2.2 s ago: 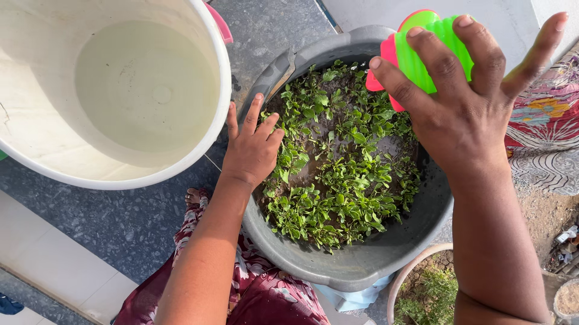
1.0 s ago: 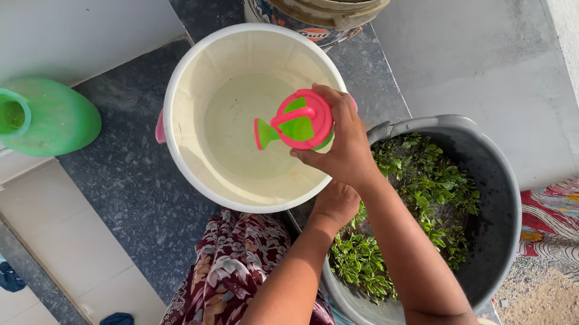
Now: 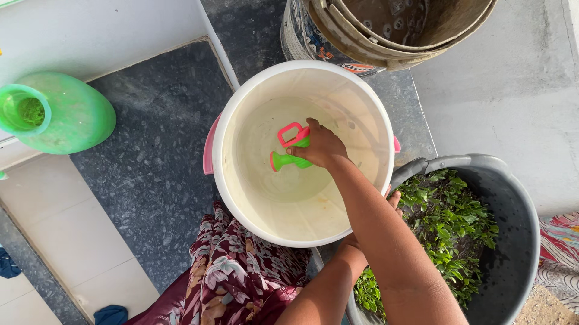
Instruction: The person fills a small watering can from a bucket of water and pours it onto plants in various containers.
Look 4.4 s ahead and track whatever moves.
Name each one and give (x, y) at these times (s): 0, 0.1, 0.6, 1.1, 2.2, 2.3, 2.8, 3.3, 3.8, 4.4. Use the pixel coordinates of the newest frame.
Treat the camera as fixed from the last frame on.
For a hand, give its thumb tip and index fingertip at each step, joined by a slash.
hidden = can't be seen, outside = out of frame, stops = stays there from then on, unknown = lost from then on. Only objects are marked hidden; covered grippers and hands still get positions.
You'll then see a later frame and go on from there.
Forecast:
small green and pink watering can: (299, 148) (299, 145) (326, 128) (503, 213) (414, 301) (413, 310) outside outside outside (567, 277)
left hand: (396, 216)/(397, 193) (394, 222)/(398, 201) (389, 227)/(392, 201) (367, 209)/(391, 192) (363, 208)/(382, 200) (365, 208)/(381, 202) (371, 212)/(378, 211) stops
right hand: (288, 154)/(309, 120) (290, 154)/(309, 115) (313, 156)/(341, 102) (468, 225)/(540, 202) (402, 320)/(424, 279) outside/(422, 288) outside/(439, 324) outside outside/(540, 316) (545, 288)/outside

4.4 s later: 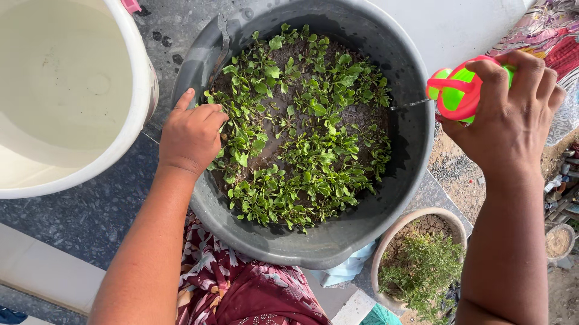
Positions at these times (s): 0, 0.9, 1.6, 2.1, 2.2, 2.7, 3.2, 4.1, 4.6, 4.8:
small green and pink watering can: (470, 91) (405, 18) (382, 79) (212, 36) (99, 37) (48, 76) (91, 83) (57, 76) outside outside
left hand: (215, 121)/(224, 119) (211, 121)/(220, 115) (209, 118)/(217, 112) (215, 121)/(222, 122) (224, 125)/(227, 122) (254, 133)/(248, 109) (270, 131)/(270, 116) (262, 132)/(264, 116) (233, 128)/(228, 106) (213, 123)/(204, 91)
right hand: (452, 117)/(479, 82) (397, 54)/(358, 41) (382, 83)/(423, 55) (195, 88)/outside (108, 98)/outside (47, 100)/(4, 16) (88, 101)/(67, 38) (80, 100)/(33, 37) outside (9, 113)/outside

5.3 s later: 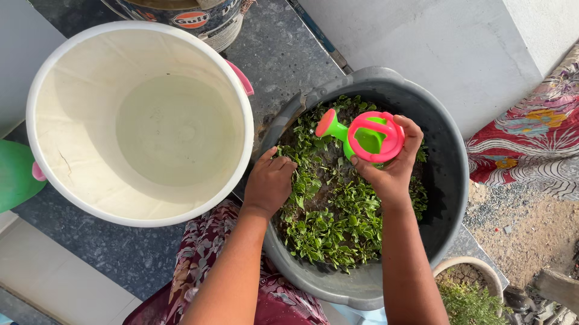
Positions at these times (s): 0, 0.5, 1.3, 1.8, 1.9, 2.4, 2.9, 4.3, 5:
small green and pink watering can: (373, 138) (435, 141) (477, 165) (451, 137) (447, 134) (405, 155) (425, 199) (433, 216) (306, 178)
left hand: (287, 171)/(296, 165) (290, 171)/(297, 166) (295, 175)/(302, 170) (295, 176)/(302, 170) (295, 175)/(301, 170) (296, 173)/(302, 168) (295, 171)/(300, 167) (288, 164)/(293, 162) (300, 206)/(297, 135)
right hand: (353, 160)/(395, 119) (415, 148)/(458, 128) (460, 165)/(500, 156) (433, 140)/(471, 125) (426, 139)/(464, 121) (386, 169)/(421, 135) (407, 215)/(436, 174) (416, 234)/(435, 191) (285, 194)/(329, 185)

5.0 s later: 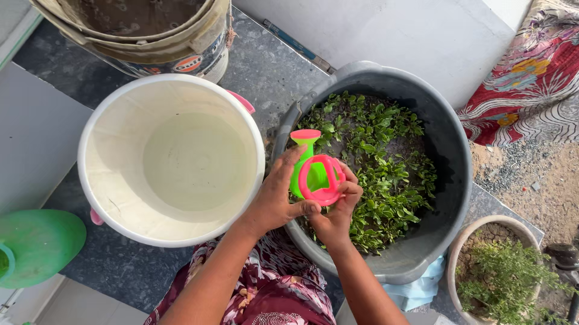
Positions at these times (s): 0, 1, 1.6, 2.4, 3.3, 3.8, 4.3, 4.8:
small green and pink watering can: (317, 180) (177, 140) (178, 137) (296, 155) (432, 199) (452, 151) (415, 133) (366, 157)
left hand: (317, 204)/(301, 145) (189, 167)/(181, 125) (187, 161)/(177, 118) (307, 190)/(277, 129) (322, 184)/(310, 153) (297, 179)/(300, 151) (291, 181)/(297, 149) (290, 183)/(293, 150)
right hand: (303, 197)/(338, 180) (224, 139)/(221, 133) (225, 140)/(220, 131) (276, 189)/(325, 133) (413, 212)/(451, 187) (432, 162)/(472, 134) (396, 148)/(427, 110) (356, 178)/(371, 131)

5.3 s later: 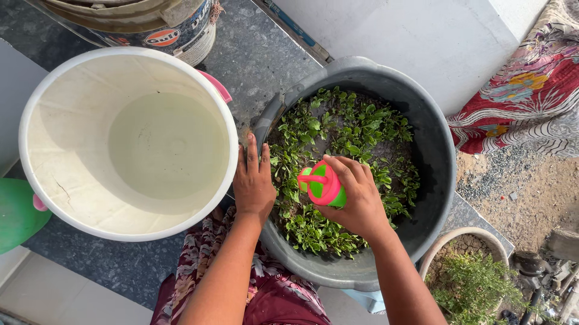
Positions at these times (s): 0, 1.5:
small green and pink watering can: (327, 185) (436, 150)
right hand: (321, 210)/(327, 156) (422, 168)/(440, 118)

